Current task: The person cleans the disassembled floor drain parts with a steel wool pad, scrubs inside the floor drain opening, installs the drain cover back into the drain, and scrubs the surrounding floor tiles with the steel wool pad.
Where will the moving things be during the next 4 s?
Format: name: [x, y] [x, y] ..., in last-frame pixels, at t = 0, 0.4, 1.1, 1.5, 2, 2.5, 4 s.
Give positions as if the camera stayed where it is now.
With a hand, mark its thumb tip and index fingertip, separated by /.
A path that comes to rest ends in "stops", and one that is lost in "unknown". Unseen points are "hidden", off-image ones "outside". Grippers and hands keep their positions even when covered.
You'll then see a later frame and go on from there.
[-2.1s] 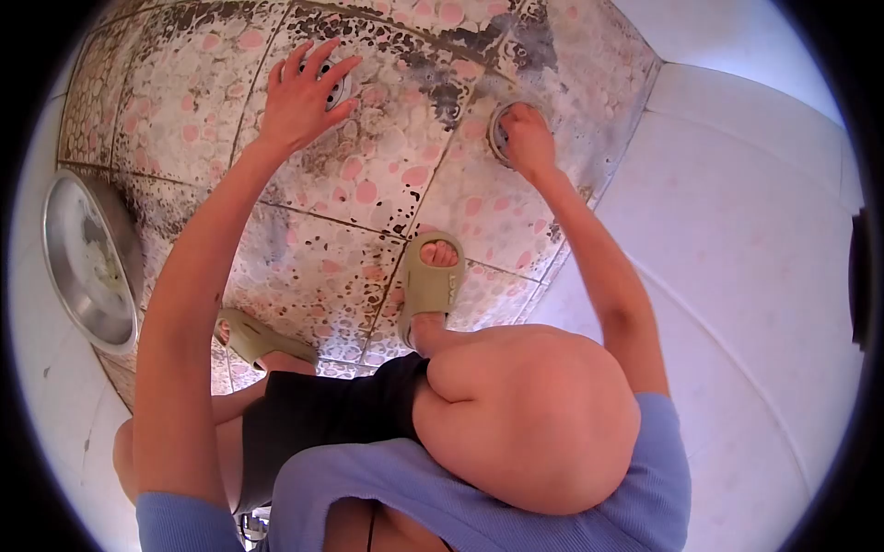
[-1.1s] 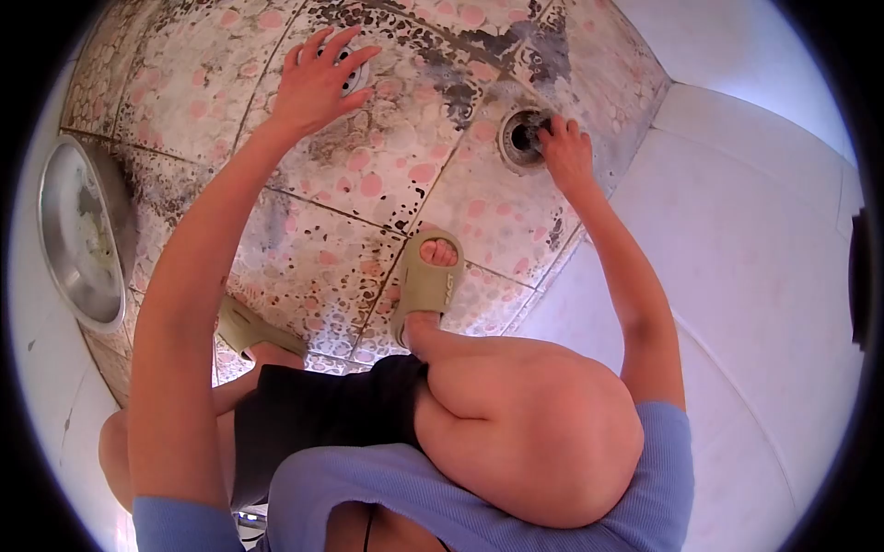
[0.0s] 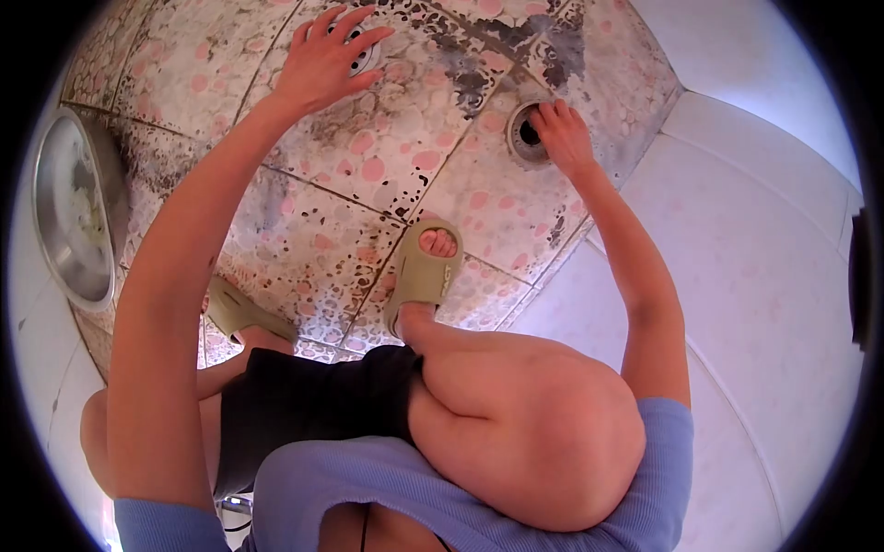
steel wool pad: [544, 115] [546, 123] [559, 129] [557, 121] [545, 125] [547, 130] [529, 127]
right hand: [544, 126]/[540, 119] [549, 138]/[551, 138] [558, 131]/[557, 129] [553, 135]/[549, 127] [553, 144]/[545, 135] [542, 155]/[544, 153] [536, 132]/[529, 123]

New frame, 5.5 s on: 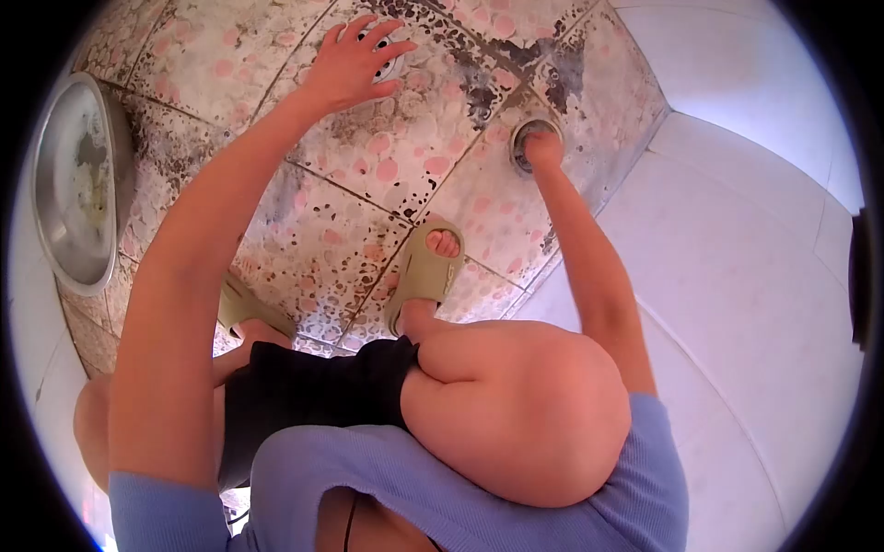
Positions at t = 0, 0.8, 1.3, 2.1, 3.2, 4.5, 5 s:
steel wool pad: hidden [536, 139] [541, 131] [524, 133] [518, 156] [529, 156] [528, 144]
round metal drain cover: [373, 58] [372, 55] [381, 57] [395, 58] [390, 59] stops
left hand: [389, 76]/[411, 43] [389, 77]/[410, 43] [394, 76]/[415, 41] [404, 84]/[429, 48] stops
right hand: [532, 141]/[528, 139] [540, 152]/[535, 148] [546, 135]/[549, 124] [533, 147]/[532, 140] [518, 164]/[517, 154] [527, 162]/[536, 158] [546, 138]/[550, 138]

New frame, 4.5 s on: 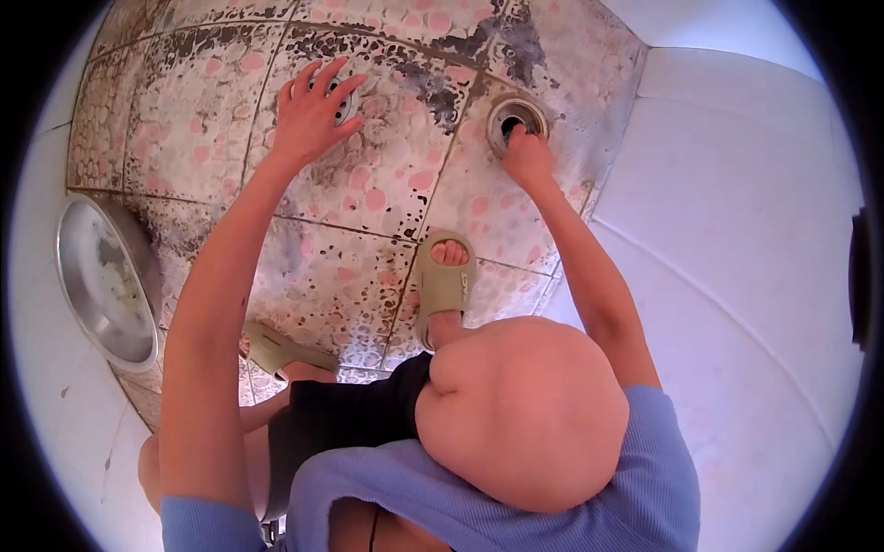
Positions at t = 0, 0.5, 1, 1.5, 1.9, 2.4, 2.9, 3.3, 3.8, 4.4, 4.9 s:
steel wool pad: [517, 141] [513, 129] [533, 112] [530, 128] [527, 109] [570, 119] [580, 171] [580, 171] [580, 171] [589, 149] [596, 122]
round metal drain cover: [331, 101] [332, 100] [332, 100] [334, 100] [335, 99] [346, 128] [454, 162] [518, 133] stops
left hand: [354, 115]/[362, 76] [354, 116]/[361, 77] [356, 114]/[361, 76] [355, 116]/[361, 77] [356, 113]/[361, 74] [352, 153]/[370, 100] [448, 196]/[468, 127] [500, 139]/[495, 114] [478, 142]/[486, 120] [485, 168]/[497, 116] [279, 148]/[277, 94]
right hand: [513, 149]/[520, 142] [525, 118]/[530, 116] [521, 131]/[520, 120] [536, 146]/[532, 145] [522, 124]/[523, 120] [573, 132]/[564, 116] [500, 161]/[496, 145] [539, 138]/[544, 128] [540, 140]/[548, 128] [589, 148]/[599, 135] [594, 127]/[602, 111]

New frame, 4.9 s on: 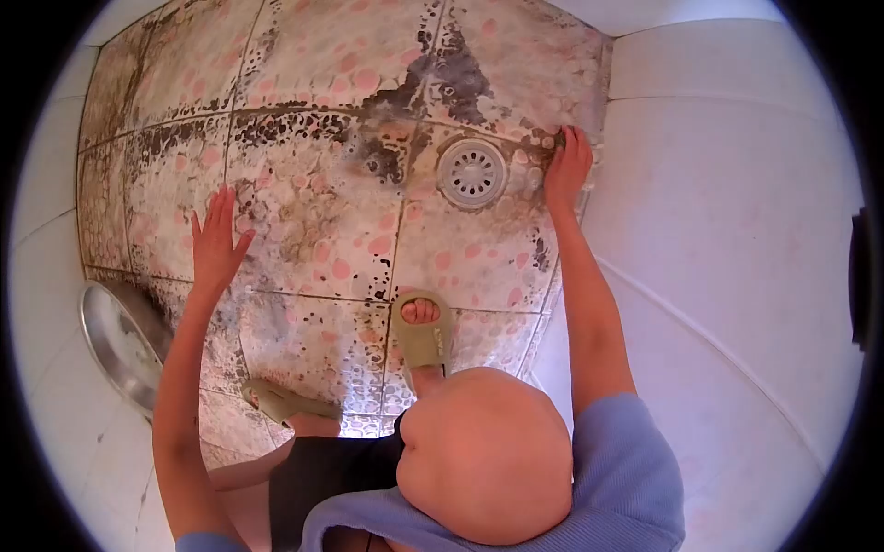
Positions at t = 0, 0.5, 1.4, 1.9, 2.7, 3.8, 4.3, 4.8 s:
steel wool pad: [564, 141] [369, 172] [287, 263] [515, 243] [528, 250] [453, 230] [507, 147] [555, 196]
left hand: [248, 234]/[233, 188] [215, 268]/[194, 214] [210, 287]/[182, 242] [203, 283]/[186, 238] stops
right hand: [559, 149]/[564, 130] [358, 199]/[341, 193] [290, 272]/[279, 262] [506, 243]/[522, 228] [509, 261]/[512, 238] [445, 247]/[432, 230] [487, 173]/[486, 153] [543, 212]/[544, 186]

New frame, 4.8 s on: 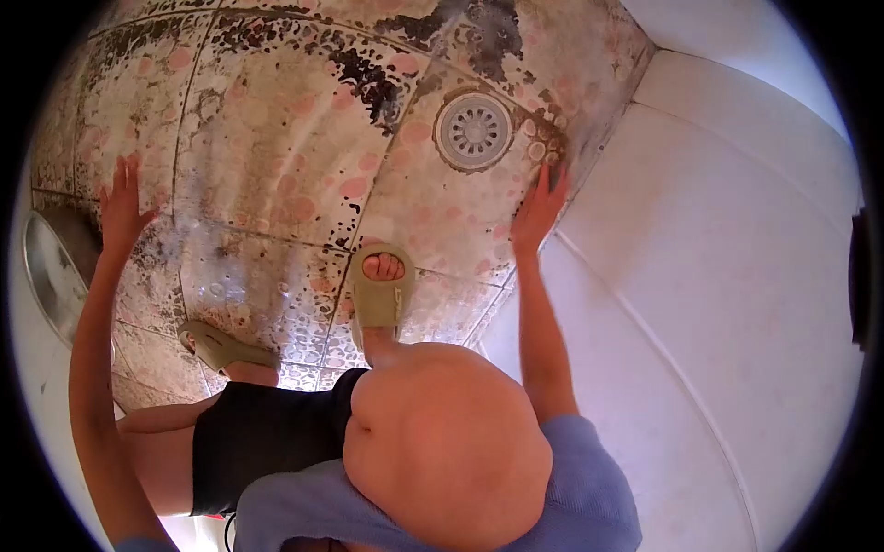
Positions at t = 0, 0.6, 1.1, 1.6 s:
steel wool pad: [550, 177] [628, 61] [468, 327] [563, 68]
right hand: [535, 190]/[545, 164] [609, 67]/[624, 52] [455, 327]/[473, 310] [547, 70]/[560, 54]

